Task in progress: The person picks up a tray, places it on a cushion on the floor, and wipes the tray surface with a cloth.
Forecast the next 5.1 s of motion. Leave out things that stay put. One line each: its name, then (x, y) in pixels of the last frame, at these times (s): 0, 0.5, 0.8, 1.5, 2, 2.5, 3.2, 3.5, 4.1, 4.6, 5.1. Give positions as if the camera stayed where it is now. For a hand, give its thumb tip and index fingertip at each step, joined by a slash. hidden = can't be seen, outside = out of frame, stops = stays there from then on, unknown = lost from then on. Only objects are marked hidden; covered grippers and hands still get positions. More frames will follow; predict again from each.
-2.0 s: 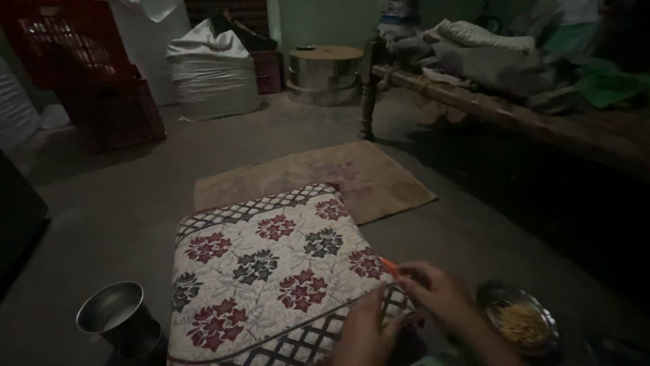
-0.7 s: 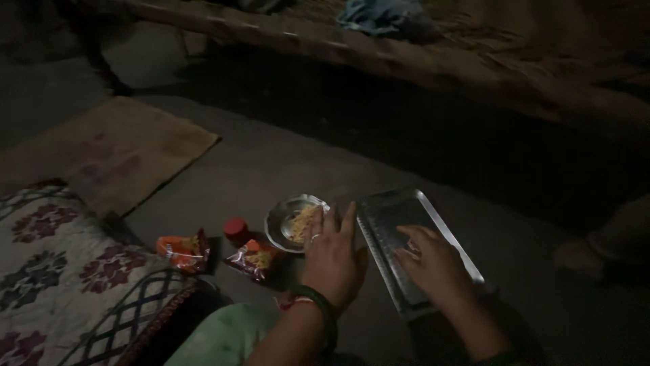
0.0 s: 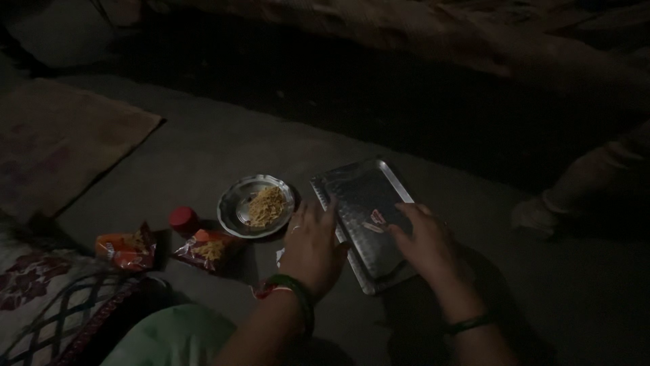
rectangular steel tray: (372, 222) (372, 222) (372, 222) (372, 222) (376, 217) (377, 218) (379, 208) (369, 199) (231, 177) outside outside
left hand: (347, 247)/(331, 197) (347, 261)/(337, 213) (346, 272)/(341, 226) (346, 272)/(339, 224) (345, 268)/(337, 226) (342, 269)/(336, 222) (340, 261)/(316, 218) (332, 245)/(298, 202) (174, 242)/(144, 207) outside outside
right hand: (394, 228)/(403, 205) (395, 228)/(405, 208) (413, 229)/(423, 211) (415, 231)/(431, 213) (430, 226)/(433, 210) (424, 225)/(427, 225) (426, 219)/(426, 217) (421, 213)/(417, 211) (322, 184)/(320, 180) (148, 214)/(152, 213) (25, 267)/(49, 259)

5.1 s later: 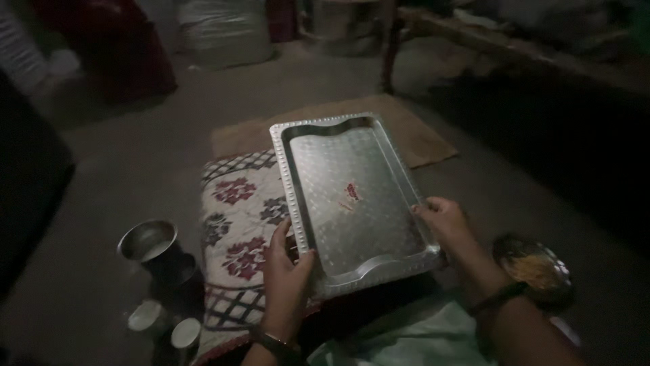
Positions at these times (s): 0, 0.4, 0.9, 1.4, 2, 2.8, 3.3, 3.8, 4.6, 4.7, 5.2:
rectangular steel tray: (352, 199) (306, 211) (304, 223) (305, 230) (305, 231) (304, 228) stops
left hand: (312, 252)/(293, 217) (272, 261)/(249, 235) (270, 263)/(252, 249) (268, 265)/(255, 249) (267, 263)/(254, 247) (270, 271)/(251, 247) (269, 272)/(253, 249) (279, 266)/(255, 236) (401, 233)/(390, 180) (416, 230)/(405, 176) (545, 207)/(548, 144)
right hand: (417, 209)/(419, 211) (368, 211)/(368, 213) (362, 228)/(366, 226) (357, 232)/(364, 227) (358, 234)/(367, 226) (354, 236)/(366, 224) (354, 235)/(363, 221) (346, 235)/(357, 204) (427, 216)/(446, 176) (452, 215)/(473, 173) (593, 190)/(639, 144)

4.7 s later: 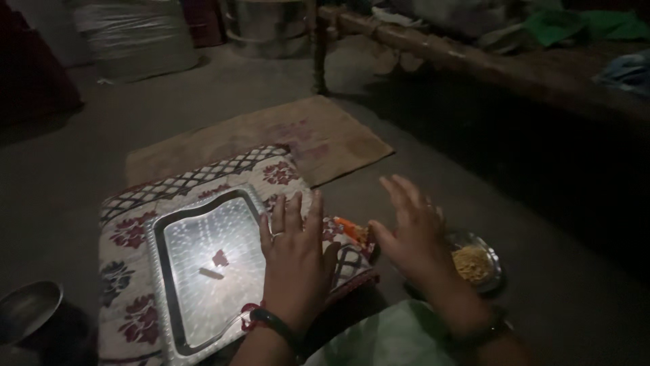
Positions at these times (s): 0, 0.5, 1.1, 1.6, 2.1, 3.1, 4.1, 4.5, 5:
blue patterned cloth: (626, 72) (626, 72) (626, 72) (626, 72) (626, 72) outside outside outside (608, 139)
left hand: (336, 247)/(315, 193) (454, 206)/(447, 143) (583, 166)/(595, 106) (596, 131)/(616, 82) (602, 115)/(620, 72) (573, 134)/(585, 86) (641, 127)/outside outside (492, 112)/(503, 96)
right hand: (373, 224)/(387, 178) (496, 182)/(527, 134) (628, 128)/outside (634, 106)/outside (617, 95)/(641, 90) outside outside outside (503, 172)/(474, 162)

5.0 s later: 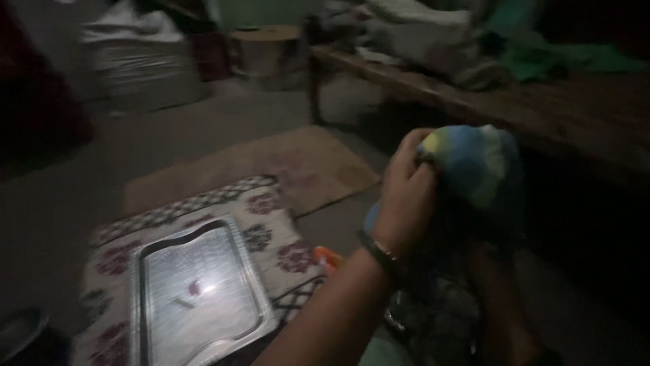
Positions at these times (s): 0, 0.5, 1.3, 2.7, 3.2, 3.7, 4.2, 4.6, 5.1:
blue patterned cloth: (469, 198) (166, 319) (192, 339) (208, 274) (204, 300) (237, 264) (219, 254) (242, 260) (194, 308)
left hand: (434, 156)/(445, 141) (137, 254)/(179, 235) (152, 333)/(145, 307) (152, 332)/(136, 307) (153, 327)/(131, 308) (158, 330)/(140, 306) (161, 331)/(138, 305) (154, 330)/(135, 308) (151, 331)/(138, 311)
right hand: (450, 208)/(427, 198) (247, 257)/(237, 250) (231, 245)/(233, 243) (161, 274)/(158, 255) (179, 318)/(160, 300) (203, 263)/(202, 248) (185, 257)/(172, 245) (226, 252)/(225, 246) (172, 358)/(159, 340)

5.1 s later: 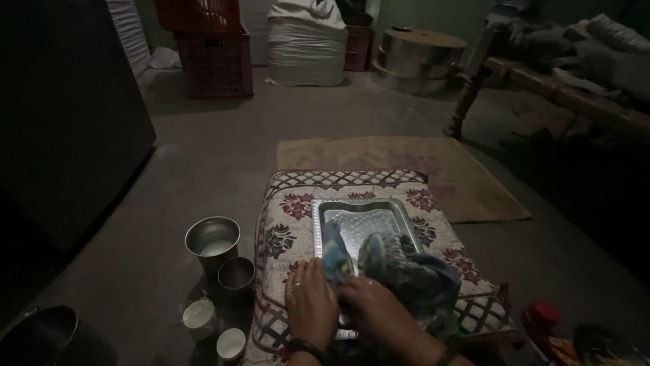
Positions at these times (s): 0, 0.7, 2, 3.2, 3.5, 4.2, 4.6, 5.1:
blue patterned cloth: (401, 280) (435, 280) (424, 276) (379, 218) (407, 224) (434, 258) (438, 271) (427, 263)
right hand: (346, 316)/(336, 294) (403, 312)/(388, 295) (404, 310)/(388, 297) (318, 213)/(328, 191) (350, 216)/(361, 193) (373, 249)/(393, 245) (379, 281)/(394, 266) (378, 280)/(387, 258)

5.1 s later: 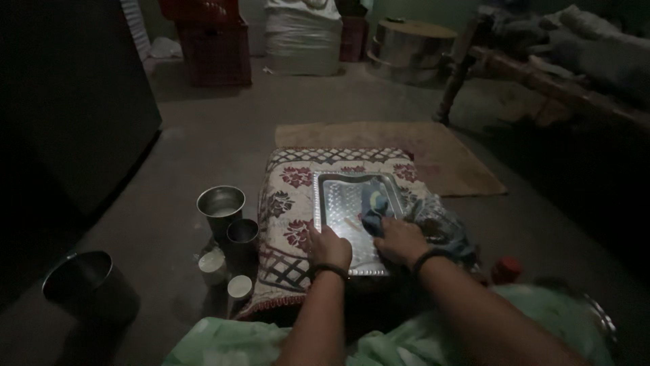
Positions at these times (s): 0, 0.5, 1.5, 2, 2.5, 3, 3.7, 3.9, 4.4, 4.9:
blue patterned cloth: (418, 226) (430, 230) (402, 209) (396, 217) (412, 240) (442, 233) (419, 217) (396, 205) (402, 202) (419, 207)
left hand: (333, 243)/(322, 230) (331, 244)/(327, 230) (334, 239)/(326, 217) (332, 236)/(323, 218) (331, 230)/(331, 217) (333, 229)/(332, 222) (334, 231)/(334, 226) (335, 238)/(331, 224) stops
right hand: (377, 239)/(385, 223) (386, 241)/(390, 229) (355, 205)/(361, 187) (339, 224)/(338, 213) (378, 275)/(365, 263) (408, 247)/(411, 248) (351, 205)/(355, 204) (336, 199)/(334, 195) (358, 191)/(356, 189) (384, 190)/(382, 193)

